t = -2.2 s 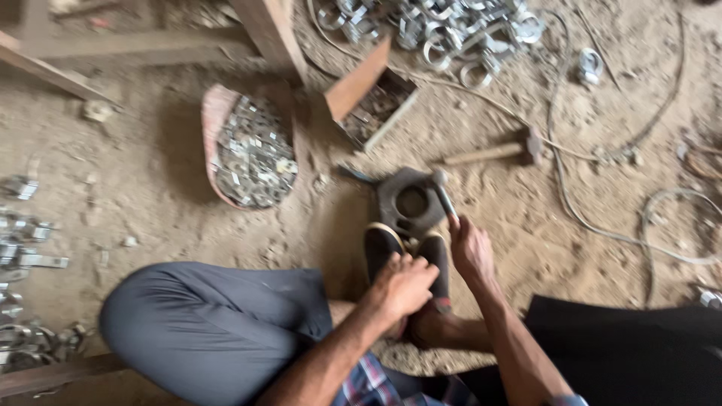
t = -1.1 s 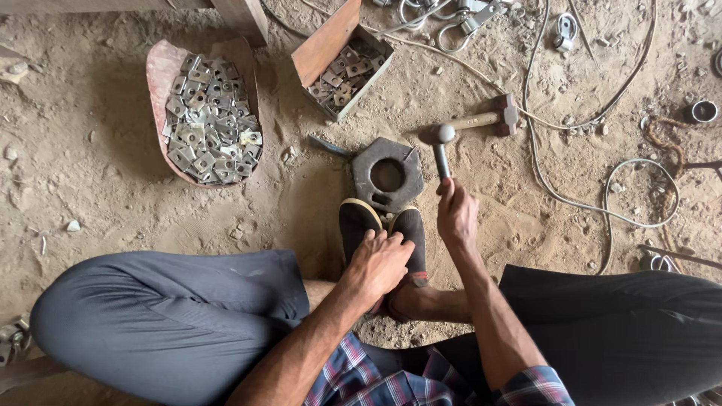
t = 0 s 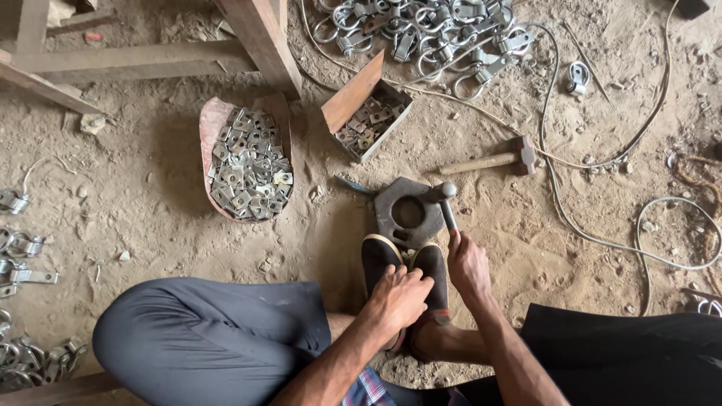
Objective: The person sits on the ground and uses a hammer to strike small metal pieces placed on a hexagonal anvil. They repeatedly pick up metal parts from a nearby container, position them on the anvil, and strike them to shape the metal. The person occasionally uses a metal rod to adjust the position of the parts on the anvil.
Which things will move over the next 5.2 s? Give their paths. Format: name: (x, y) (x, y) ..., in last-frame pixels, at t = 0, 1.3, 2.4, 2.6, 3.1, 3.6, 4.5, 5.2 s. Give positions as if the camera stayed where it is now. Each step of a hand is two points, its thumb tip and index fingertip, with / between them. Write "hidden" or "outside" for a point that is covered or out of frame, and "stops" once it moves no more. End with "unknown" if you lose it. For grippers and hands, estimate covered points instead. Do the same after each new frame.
ball-peen hammer with dark metal handle: (450, 222) (457, 207) (455, 211) (462, 202) (439, 217) (443, 211) (464, 214) (462, 211)
left hand: (423, 306)/(422, 289) (424, 304)/(423, 287) (424, 304)/(424, 288) (422, 303)/(421, 286) (417, 299)/(419, 287) (418, 303)/(418, 287) (420, 205)/(423, 180) (425, 198)/(413, 181)
right hand: (453, 234)/(458, 239) (463, 219)/(460, 227) (462, 219)/(455, 231) (465, 217)/(462, 223) (438, 229)/(449, 236) (449, 221)/(445, 237) (467, 222)/(468, 239) (463, 222)/(465, 237)

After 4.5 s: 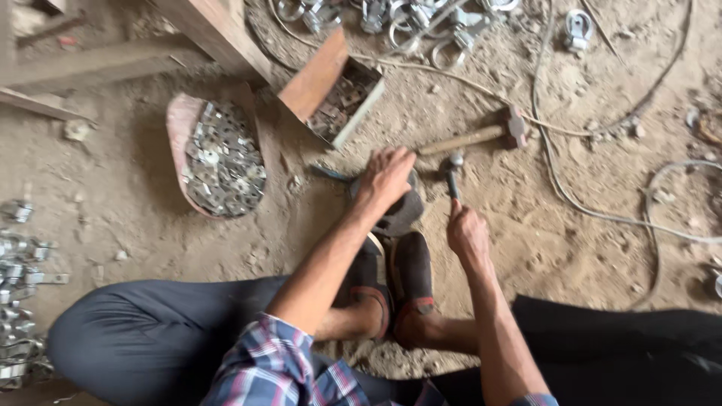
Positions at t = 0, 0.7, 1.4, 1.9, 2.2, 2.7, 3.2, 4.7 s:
ball-peen hammer with dark metal handle: (453, 193) (451, 190) (413, 188) (419, 187) (435, 189) (429, 186) (409, 201) (393, 214)
small thin metal pin: hidden hidden (322, 226) (303, 224) (305, 223) (305, 228) (318, 233) (328, 219)
left hand: (404, 186)/(406, 159) (394, 182)/(382, 164) (342, 232)/(328, 217) (332, 227)/(319, 208) (336, 231)/(322, 212) (338, 237)/(324, 217) (346, 241)/(335, 218) (350, 213)/(349, 213)
right hand: (455, 202)/(460, 219) (452, 201)/(456, 218) (416, 200)/(422, 209) (419, 196)/(423, 205) (434, 196)/(439, 200) (430, 204)/(433, 207) (418, 207)/(421, 232) (395, 224)/(409, 239)

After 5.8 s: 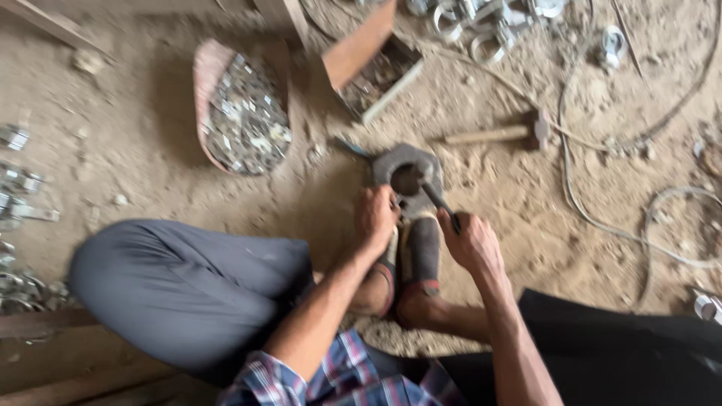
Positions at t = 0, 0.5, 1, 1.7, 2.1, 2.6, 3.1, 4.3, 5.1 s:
ball-peen hammer with dark metal handle: (441, 206) (439, 206) (449, 197) (449, 202) (437, 231) (442, 223) (436, 222) (439, 211) (439, 211)
small thin metal pin: (397, 209) (400, 201) (401, 205) (401, 205) hidden hidden hidden (461, 161) (467, 178)
left hand: (396, 206)/(392, 199) (403, 208)/(397, 200) (366, 171)/(367, 169) (362, 168)/(365, 162) (365, 166)/(366, 161) (395, 208)/(396, 202) (399, 178)/(396, 181) (325, 260)/(329, 234) (379, 297)/(363, 298)
right hand: (440, 212)/(454, 231) (441, 218)/(454, 236) (452, 210)/(457, 215) (458, 218)/(450, 234) (440, 249)/(443, 249) (448, 236)/(454, 253) (440, 239)/(449, 230) (471, 168)/(472, 164) (450, 176)/(451, 177)

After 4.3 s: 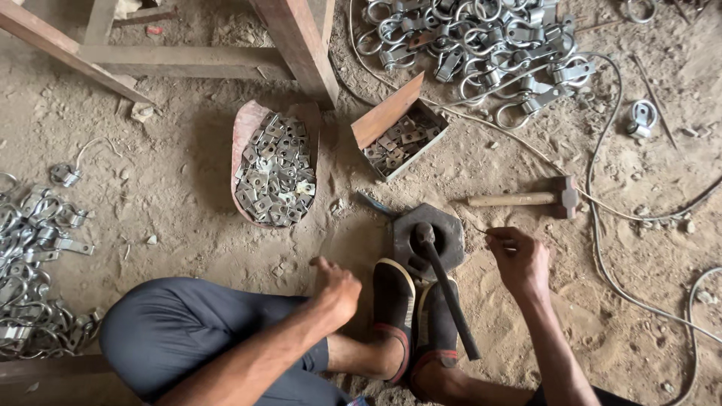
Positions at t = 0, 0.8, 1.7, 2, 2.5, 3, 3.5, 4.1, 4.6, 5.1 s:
small thin metal pin: (479, 230) (485, 246) (490, 249) (496, 251) (473, 231) (470, 233) (483, 241) (486, 244) (495, 249) hidden
left hand: (337, 314)/(344, 286) (386, 360)/(371, 357) (368, 360)/(358, 348) (391, 301)/(395, 290) (395, 306)/(398, 287) (395, 306)/(398, 287) (396, 306)/(399, 287) (396, 306)/(399, 288) (405, 302)/(409, 283) (400, 306)/(411, 279)
right hand: (490, 238)/(491, 233) (468, 242)/(470, 242) (476, 244)/(476, 245) (477, 245)/(478, 242) (479, 235)/(481, 235) (471, 237)/(473, 237) (468, 235)/(468, 234) (473, 236)/(474, 238) (481, 246)/(481, 246) (481, 241)/(479, 239)

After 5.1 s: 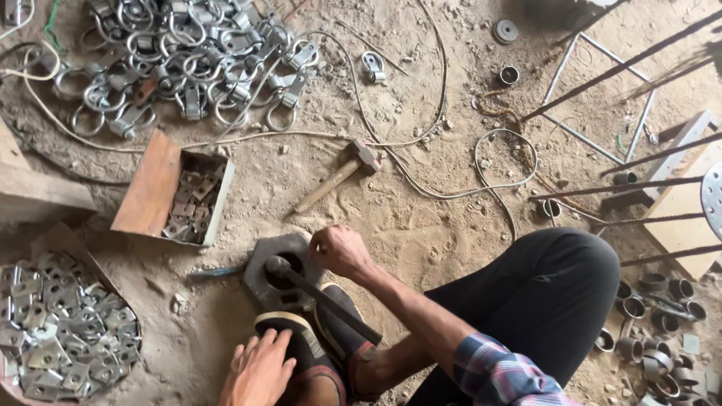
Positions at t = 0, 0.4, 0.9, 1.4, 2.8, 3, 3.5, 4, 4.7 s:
left hand: (291, 362)/(285, 329) (287, 366)/(282, 331) (292, 338)/(290, 313) (290, 332)/(289, 316) (291, 368)/(284, 347) (292, 365)/(284, 347) (291, 365)/(283, 347) (291, 367)/(282, 350) (290, 371)/(281, 351)
right hand: (316, 249)/(314, 248) (320, 240)/(318, 243) (322, 236)/(321, 241) (321, 242)/(320, 242) (303, 250)/(305, 245) (311, 244)/(312, 241) (310, 245)/(313, 242) (309, 244)/(313, 243) (308, 251)/(310, 250)

